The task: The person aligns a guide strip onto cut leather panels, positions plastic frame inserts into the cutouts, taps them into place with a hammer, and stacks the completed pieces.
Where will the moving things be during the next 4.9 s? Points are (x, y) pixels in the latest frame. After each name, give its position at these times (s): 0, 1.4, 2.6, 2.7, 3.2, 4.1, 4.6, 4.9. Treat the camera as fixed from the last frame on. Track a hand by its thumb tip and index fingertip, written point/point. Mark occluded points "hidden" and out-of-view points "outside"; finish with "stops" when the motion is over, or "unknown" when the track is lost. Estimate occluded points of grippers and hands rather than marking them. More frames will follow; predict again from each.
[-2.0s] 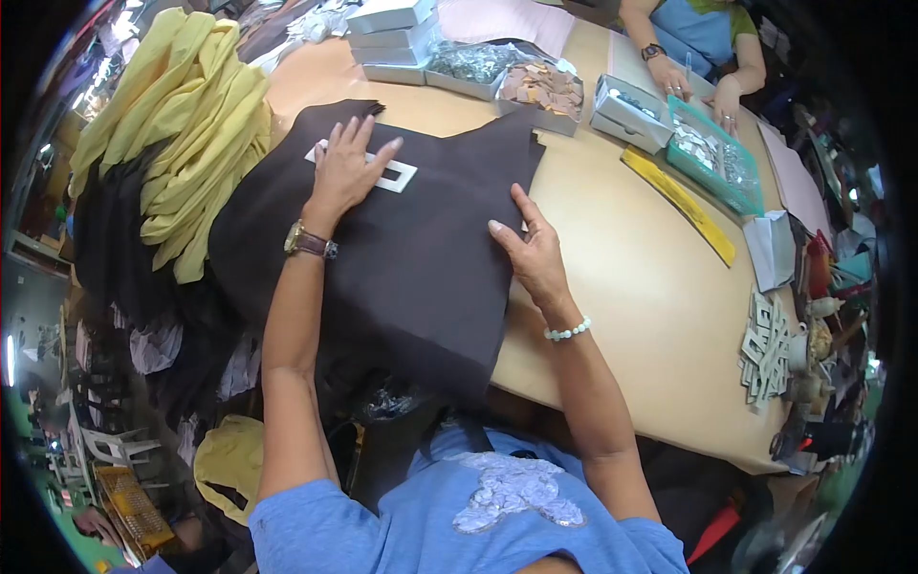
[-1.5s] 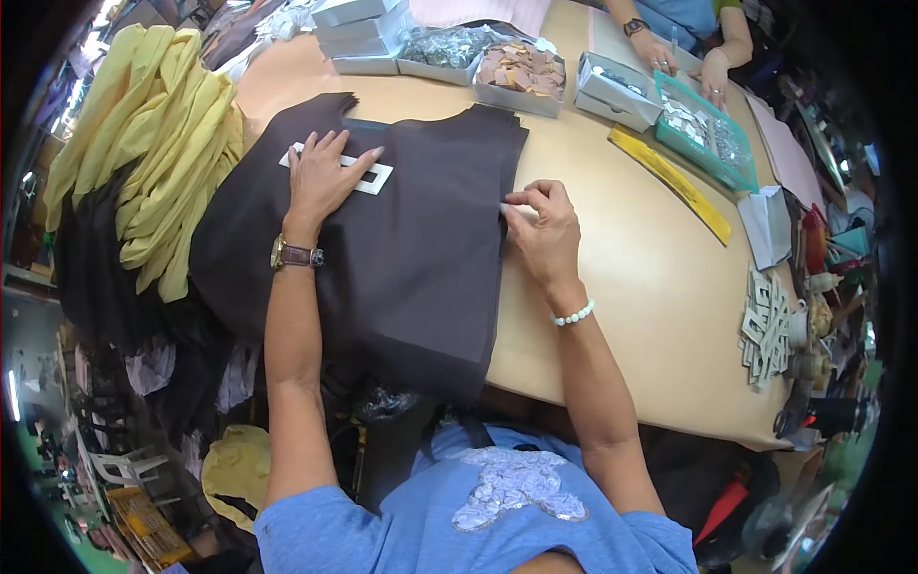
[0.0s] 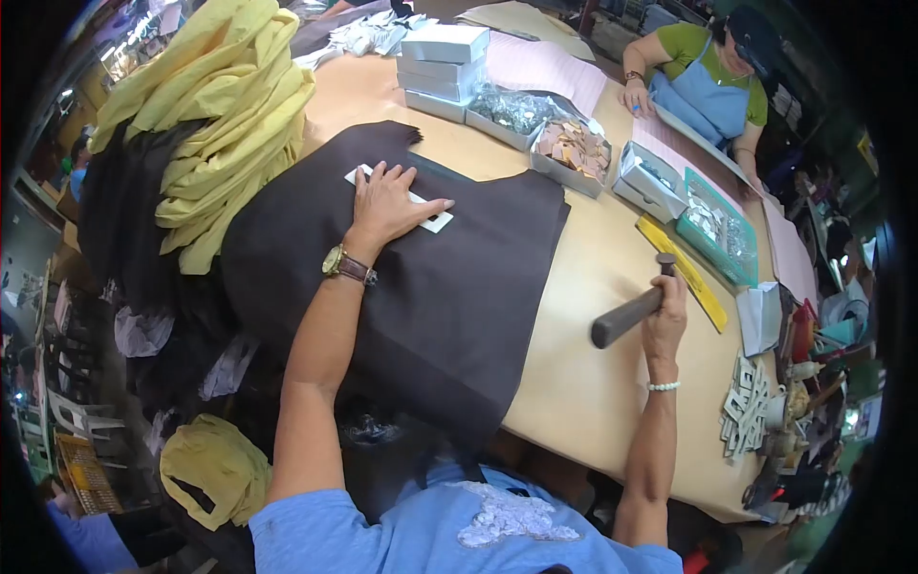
hammer: (638, 306) (473, 280) stops
dark leather panel: hidden (658, 564) (705, 385) (697, 384) (625, 365) (626, 366) (634, 394) (634, 394)
yellow guide strip: (688, 270) (688, 270) (688, 270) (688, 270) (688, 270) (670, 252) (755, 225) (693, 317)
left hand: (447, 208)/(407, 171) (403, 175)/(396, 159) (673, 474)/(685, 441) (662, 420)/(672, 385) (591, 382)/(596, 321) (623, 458)/(637, 410) stops
right hand: (655, 295)/(656, 281) (677, 511)/(689, 516) (786, 440)/(795, 400) (769, 395)/(767, 343) (654, 432)/(685, 414) (683, 271)/(695, 251) (769, 211)/(764, 199) (714, 304)/(712, 292)

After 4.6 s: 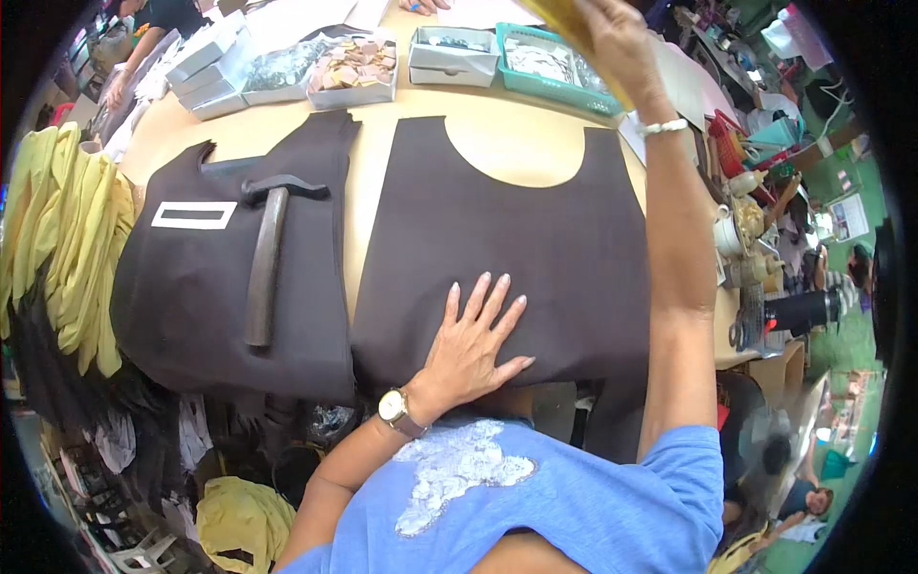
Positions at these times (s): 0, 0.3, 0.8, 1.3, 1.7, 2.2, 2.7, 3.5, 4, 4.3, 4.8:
yellow guide strip: (574, 32) (536, 168) (534, 221) (537, 224) (536, 224) (527, 220) stops
left hand: (527, 359)/(522, 298) (526, 365)/(518, 304) (484, 275)/(451, 222) (476, 250)/(438, 200) (468, 250)/(431, 199) (451, 247)/(425, 204) (446, 248)/(435, 221) stops
right hand: (580, 6)/outside (551, 140)/(546, 128) (604, 254)/(627, 225) (607, 253)/(628, 224) (620, 253)/(636, 234) (627, 254)/(637, 230) (623, 254)/(627, 234) (615, 257)/(615, 242) stops

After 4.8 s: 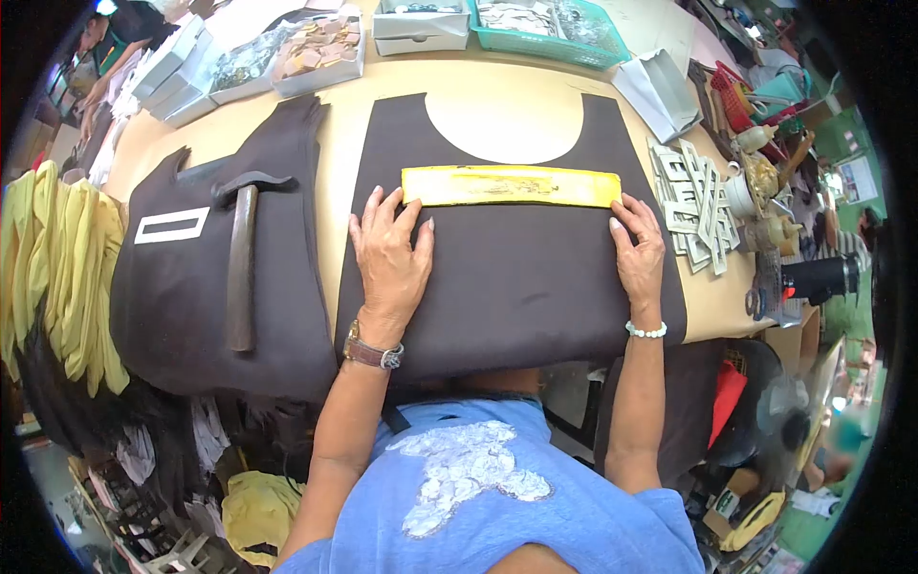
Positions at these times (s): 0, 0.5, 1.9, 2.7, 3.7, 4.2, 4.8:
white plastic frame insert: hidden hidden (563, 215) (523, 226) stops
left hand: (425, 225)/(415, 203) (431, 227)/(443, 194) (427, 192)/(444, 184) (448, 214)/(442, 183) (452, 213)/(442, 184) (455, 211)/(460, 202) (421, 242)/(456, 227)
right hand: (614, 223)/(614, 204) (604, 218)/(613, 205) (629, 221)/(647, 190) (583, 215)/(600, 191) (586, 223)/(610, 200) (586, 236)/(584, 224) (479, 239)/(476, 198)

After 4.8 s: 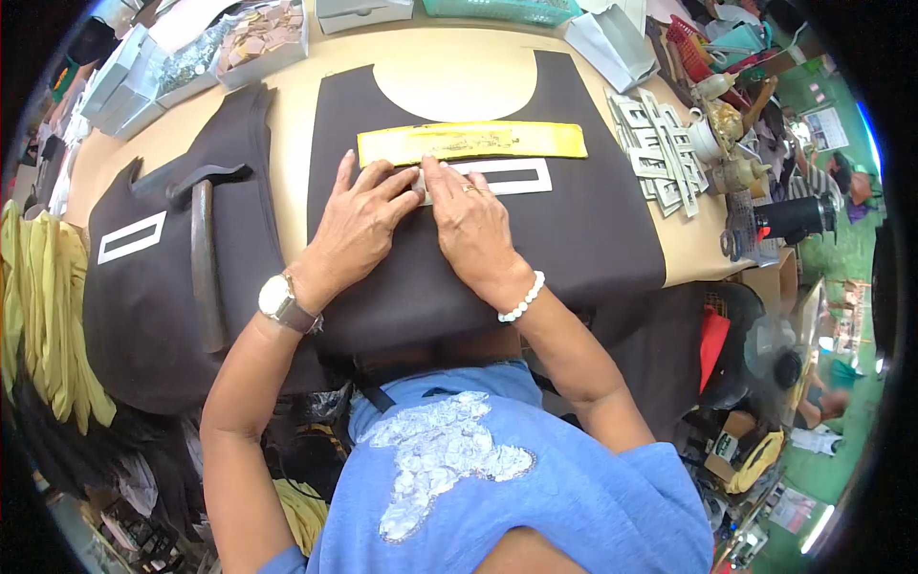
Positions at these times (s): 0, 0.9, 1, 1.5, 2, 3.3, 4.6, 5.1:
dark leather panel: (480, 215) (480, 215) (480, 215) (480, 215) (480, 215) (480, 215) (86, 406) (188, 310)
white plastic frame insert: (485, 179) (481, 179) (481, 179) (481, 179) (481, 179) (481, 179) hidden (125, 253)
left hand: (383, 210)/(417, 191) (374, 212)/(416, 192) (375, 212)/(416, 191) (378, 211)/(419, 192) (379, 229)/(378, 213) (361, 212)/(329, 180) unknown
right hand: (442, 200)/(434, 158) (546, 173)/(541, 156) (483, 199)/(472, 181) (551, 210)/(541, 190) (581, 176)/(583, 173) (571, 116)/(593, 97) unknown

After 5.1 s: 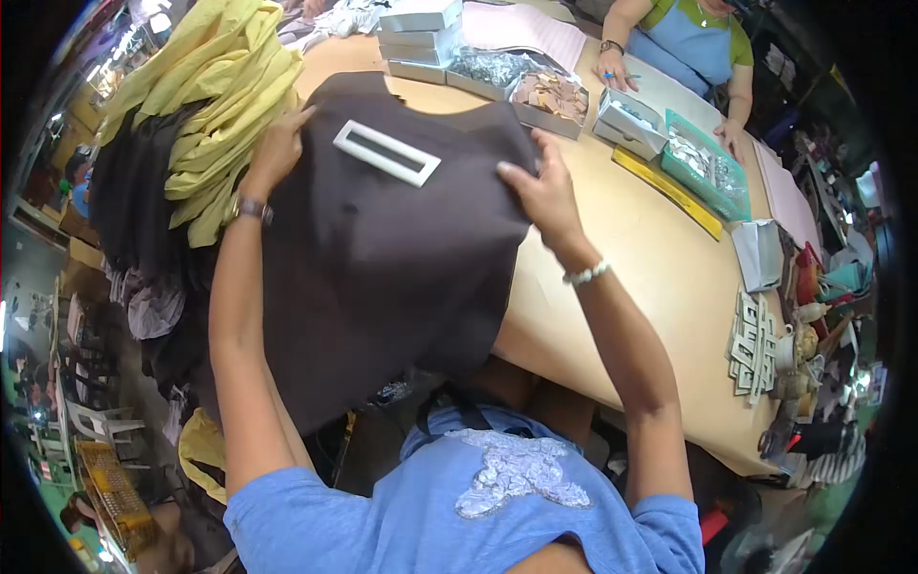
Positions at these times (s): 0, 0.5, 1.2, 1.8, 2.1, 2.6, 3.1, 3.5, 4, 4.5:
hammer: (456, 212) (456, 212) hidden hidden hidden hidden hidden hidden (536, 180) (447, 214)
dark leather panel: (394, 237) (274, 379) (405, 223) (394, 222) (398, 223) (402, 225) (403, 222) stops
white plastic frame insert: (387, 152) (253, 397) (390, 127) (396, 135) (389, 146) stops
left hand: (291, 129)/(311, 108) (194, 375)/(181, 354) (305, 111)/(322, 87) (362, 124)/(345, 104) (360, 146)/(334, 125) (420, 150)/(397, 122) (413, 152)/(399, 137) (424, 160)/(410, 136) (436, 171)/(411, 138) (430, 171)/(412, 138)
right hand: (497, 170)/(524, 135) (357, 443)/(316, 391) (515, 167)/(518, 136) (501, 159)/(521, 139) (496, 159)/(511, 131) (535, 167)/(538, 154) (513, 218)/(516, 211) (473, 221)/(460, 193) (534, 184)/(524, 172) (439, 210)/(442, 202)

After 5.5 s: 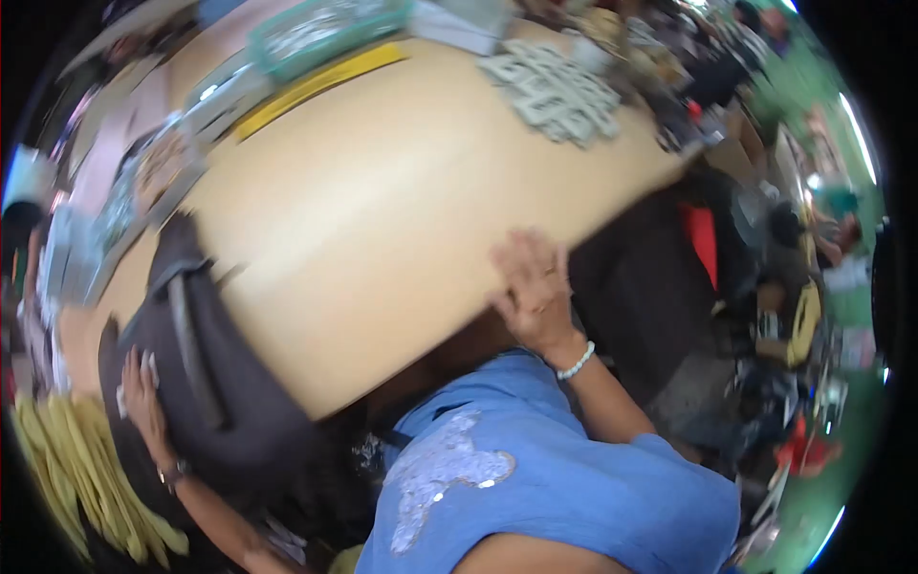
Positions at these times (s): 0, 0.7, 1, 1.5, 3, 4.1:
dark leather panel: (638, 280) (638, 280) (650, 273) (671, 224) (413, 235) (399, 224)
left hand: (143, 365)/(135, 350) (331, 325)/(285, 284) (417, 295)/(388, 253) (458, 302)/(419, 243) (442, 302)/(395, 258) (441, 310)/(395, 263)
right hand: (491, 294)/(499, 245) (601, 220)/(610, 205) (668, 220)/(649, 223) (744, 207)/(721, 186) (504, 266)/(525, 231) (396, 30)/(393, 32)

